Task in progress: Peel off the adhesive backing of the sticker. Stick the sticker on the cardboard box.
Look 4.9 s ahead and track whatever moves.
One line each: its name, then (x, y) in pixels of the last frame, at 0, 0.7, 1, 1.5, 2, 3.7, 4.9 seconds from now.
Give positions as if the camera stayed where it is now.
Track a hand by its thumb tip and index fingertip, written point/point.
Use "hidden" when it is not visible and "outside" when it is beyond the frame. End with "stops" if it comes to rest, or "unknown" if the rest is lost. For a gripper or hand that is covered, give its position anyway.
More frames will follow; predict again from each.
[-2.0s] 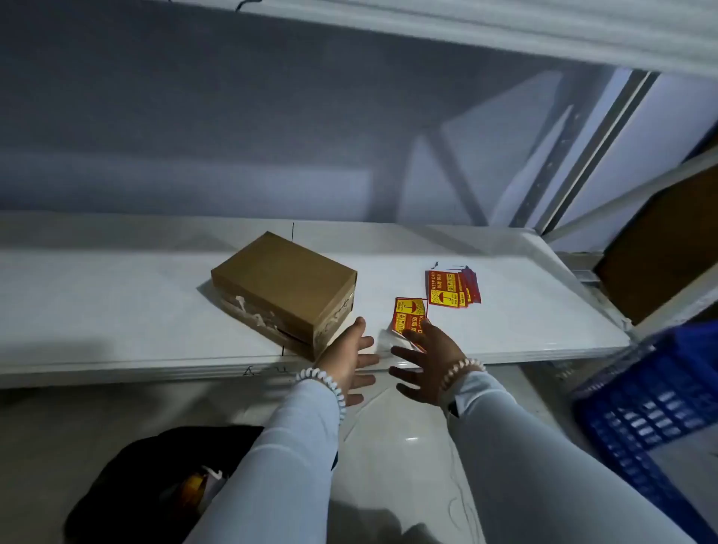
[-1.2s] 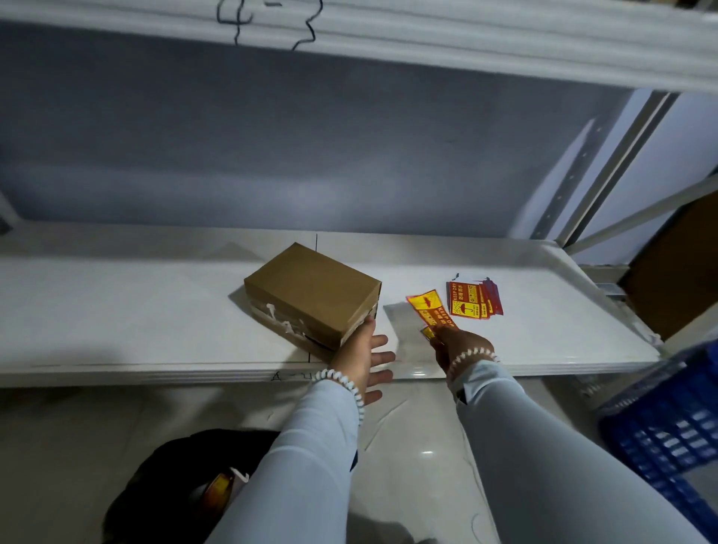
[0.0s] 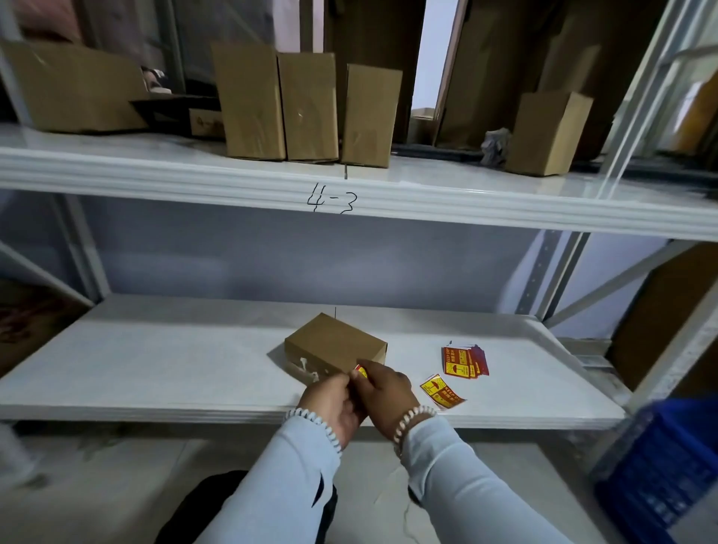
brown cardboard box: (334, 347) (334, 347) (334, 347) (334, 347) (334, 347) (334, 347) (353, 350)
red and yellow keep-dry sticker: (360, 371) (364, 369) (371, 373) (388, 364) (392, 370) (331, 387) (360, 365)
red-edged white backing paper: hidden (352, 372) (346, 378) (329, 372) (308, 409) (262, 372) (264, 370)
left hand: (356, 377)/(369, 375) (347, 370)/(359, 372) (330, 367)/(340, 370) (298, 362)/(304, 369) (281, 384)/(288, 392) (262, 392)/(256, 401) (316, 362)/(315, 356)
right hand: (355, 370)/(354, 364) (357, 368)/(354, 374) (371, 369)/(372, 383) (407, 366)/(401, 369) (403, 369)/(400, 369) (337, 391)/(348, 391) (364, 364)/(375, 375)

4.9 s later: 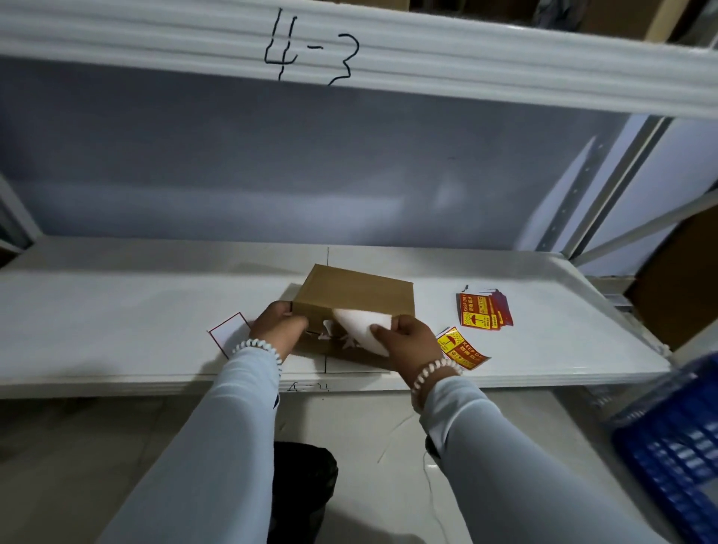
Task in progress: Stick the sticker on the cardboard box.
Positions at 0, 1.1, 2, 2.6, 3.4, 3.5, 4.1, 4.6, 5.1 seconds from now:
brown cardboard box: (353, 311) (380, 347) (373, 335) (377, 326) (376, 327) (376, 327) (379, 328) (379, 336) (385, 342)
red and yellow keep-dry sticker: (363, 329) (404, 318) (372, 317) (380, 316) (371, 319) (370, 319) (372, 322) (373, 331) (383, 337)
left hand: (305, 323)/(304, 314) (365, 345)/(324, 320) (362, 342)/(325, 322) (351, 344)/(323, 324) (337, 350)/(319, 317) (334, 355)/(318, 314) (337, 345)/(317, 313) (344, 346)/(324, 316) (381, 328)/(330, 322)
right hand: (369, 326)/(384, 341) (416, 311)/(429, 322) (373, 317)/(389, 312) (365, 324)/(375, 315) (342, 340)/(357, 320) (338, 342)/(348, 321) (345, 360)/(340, 334) (376, 351)/(388, 308) (390, 330)/(457, 328)

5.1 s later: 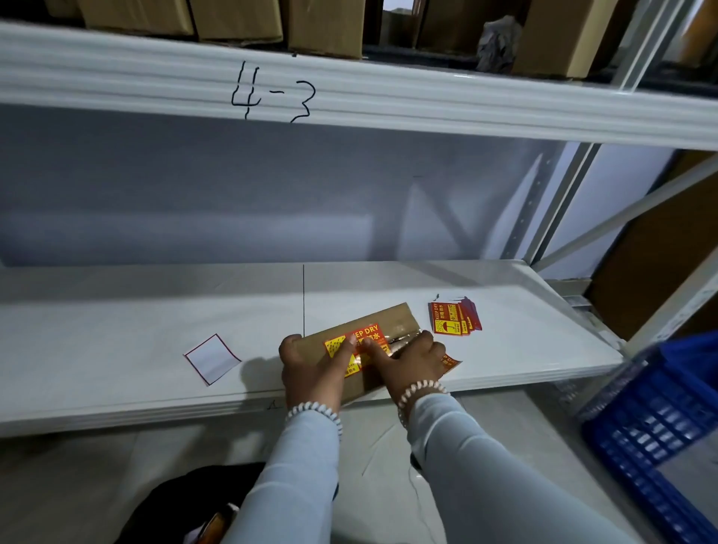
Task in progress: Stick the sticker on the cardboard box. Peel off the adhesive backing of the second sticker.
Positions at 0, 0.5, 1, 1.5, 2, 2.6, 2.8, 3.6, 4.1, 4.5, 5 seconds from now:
brown cardboard box: (357, 351) (361, 359) (359, 360) (359, 361) (357, 362) (341, 342) stops
red and yellow keep-dry sticker: (357, 348) (356, 358) (356, 354) (357, 353) (355, 355) (341, 373) stops
red and yellow keep-dry sticker: (449, 362) (449, 362) (449, 362) (449, 362) (449, 362) (449, 362) (449, 362) (440, 316) (444, 392) (422, 461) (367, 464)
left hand: (354, 339)/(306, 336) (312, 346)/(300, 344) (351, 360)/(304, 338) (352, 376)/(300, 338) (303, 337)/(312, 335) (300, 357)/(299, 331) (303, 352)/(296, 328) (276, 343)/(285, 341) (352, 340)/(347, 340) (345, 356)/(356, 365) (335, 357)/(340, 365)
right hand: (364, 341)/(426, 334) (393, 332)/(428, 347) (368, 343)/(420, 344) (358, 363)/(418, 345) (410, 333)/(412, 344) (408, 347)/(402, 358) (415, 353)/(409, 361) (447, 325)/(442, 329) (409, 318)/(407, 318) (374, 325)/(372, 326) (360, 335)/(357, 365)

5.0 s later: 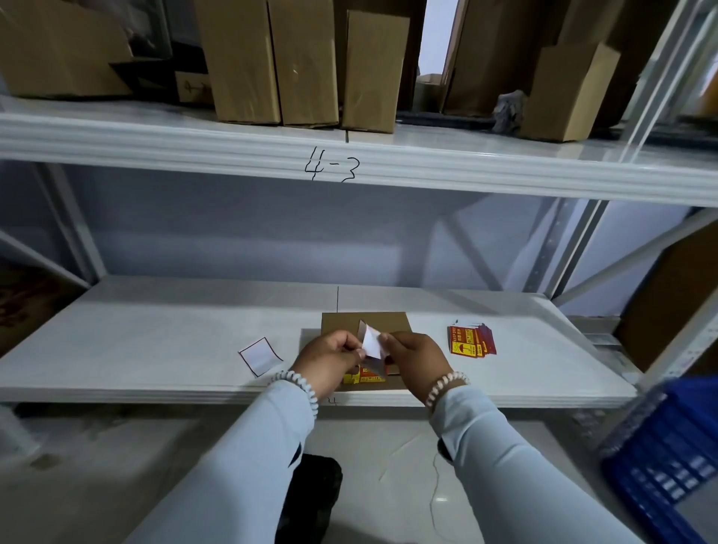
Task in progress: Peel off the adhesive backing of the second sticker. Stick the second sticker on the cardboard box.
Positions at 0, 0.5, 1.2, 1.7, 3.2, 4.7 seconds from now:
brown cardboard box: (365, 345) (365, 345) (365, 345) (365, 345) (371, 363) (405, 352)
red and yellow keep-dry sticker: (374, 343) (443, 331) (398, 315) (395, 316) (429, 294) (490, 301)
plain white backing paper: (371, 342) (302, 337) (276, 344) (286, 350) stops
left hand: (361, 350)/(365, 356) (278, 353)/(283, 349) (265, 359)/(275, 361) (282, 366)/(291, 369) (335, 308)/(349, 325) (379, 302)/(377, 315)
right hand: (381, 336)/(378, 360) (461, 331)/(453, 342) (429, 324)/(416, 348) (422, 322)/(424, 344) (457, 301)/(433, 316) (502, 325)/(450, 338)

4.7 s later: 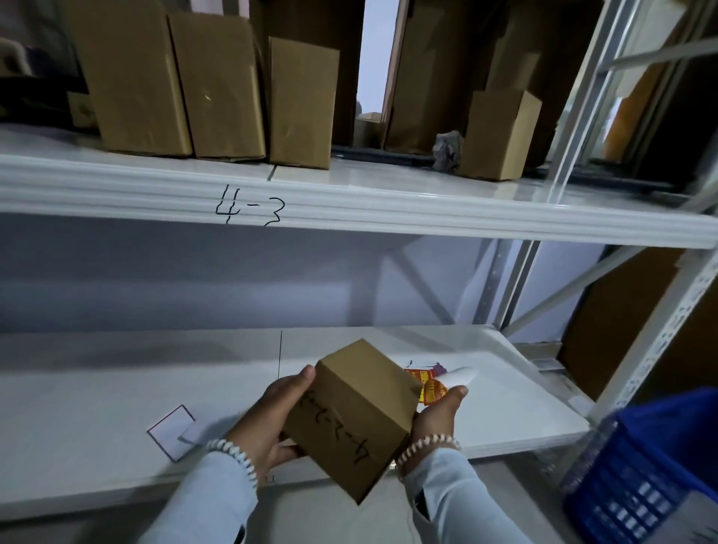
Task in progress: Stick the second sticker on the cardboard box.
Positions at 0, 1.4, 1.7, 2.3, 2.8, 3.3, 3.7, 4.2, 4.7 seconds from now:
brown cardboard box: (353, 417) (339, 363) (319, 381) (310, 384) (325, 388) (325, 387) (328, 386) (314, 386) (330, 400)
red and yellow keep-dry sticker: (444, 381) (416, 344) (356, 349) (308, 360) (367, 344) (360, 350) (349, 359) (335, 356) (350, 384)
left hand: (315, 367)/(317, 378) (322, 368)/(293, 349) (337, 360)/(290, 361) (281, 367)/(259, 377) (286, 376)/(279, 382) (284, 372)/(276, 381) (290, 372)/(280, 381) (279, 373)/(267, 380) (298, 392)/(286, 382)
right hand: (458, 380)/(403, 395) (427, 343)/(411, 336) (368, 346)/(390, 314) (328, 357)/(341, 319) (373, 356)/(368, 355) (349, 365)/(346, 360) (330, 380)/(337, 347) (300, 409)/(300, 351) (358, 376)/(369, 341)

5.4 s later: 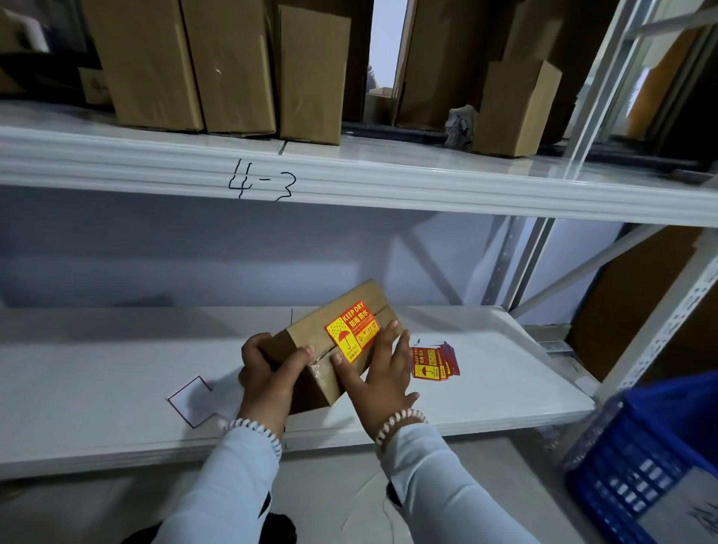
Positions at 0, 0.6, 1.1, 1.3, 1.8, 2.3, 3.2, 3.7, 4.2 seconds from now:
brown cardboard box: (329, 348) (351, 367) (353, 352) (347, 342) (353, 348) (346, 339) (346, 339) (338, 364) (347, 374)
red and yellow keep-dry sticker: hidden hidden hidden hidden hidden hidden (351, 330) (336, 379) (345, 397)
red and yellow keep-dry sticker: (353, 331) (376, 359) (351, 347) (337, 341) (301, 350) hidden hidden hidden hidden
left hand: (316, 345)/(283, 332) (330, 373)/(296, 332) (290, 352)/(304, 356) (278, 342)/(299, 354) (283, 343)/(286, 337) (341, 327)/(319, 326) (299, 336)/(292, 316) (305, 353)/(293, 347) (324, 380)/(314, 361)
right hand: (335, 352)/(393, 319) (427, 341)/(416, 355) (426, 332)/(405, 335) (420, 327)/(389, 330) (434, 334)/(392, 329) (391, 322)/(393, 331) (390, 328)/(387, 330) (391, 374)/(394, 360) (396, 400)/(395, 386)

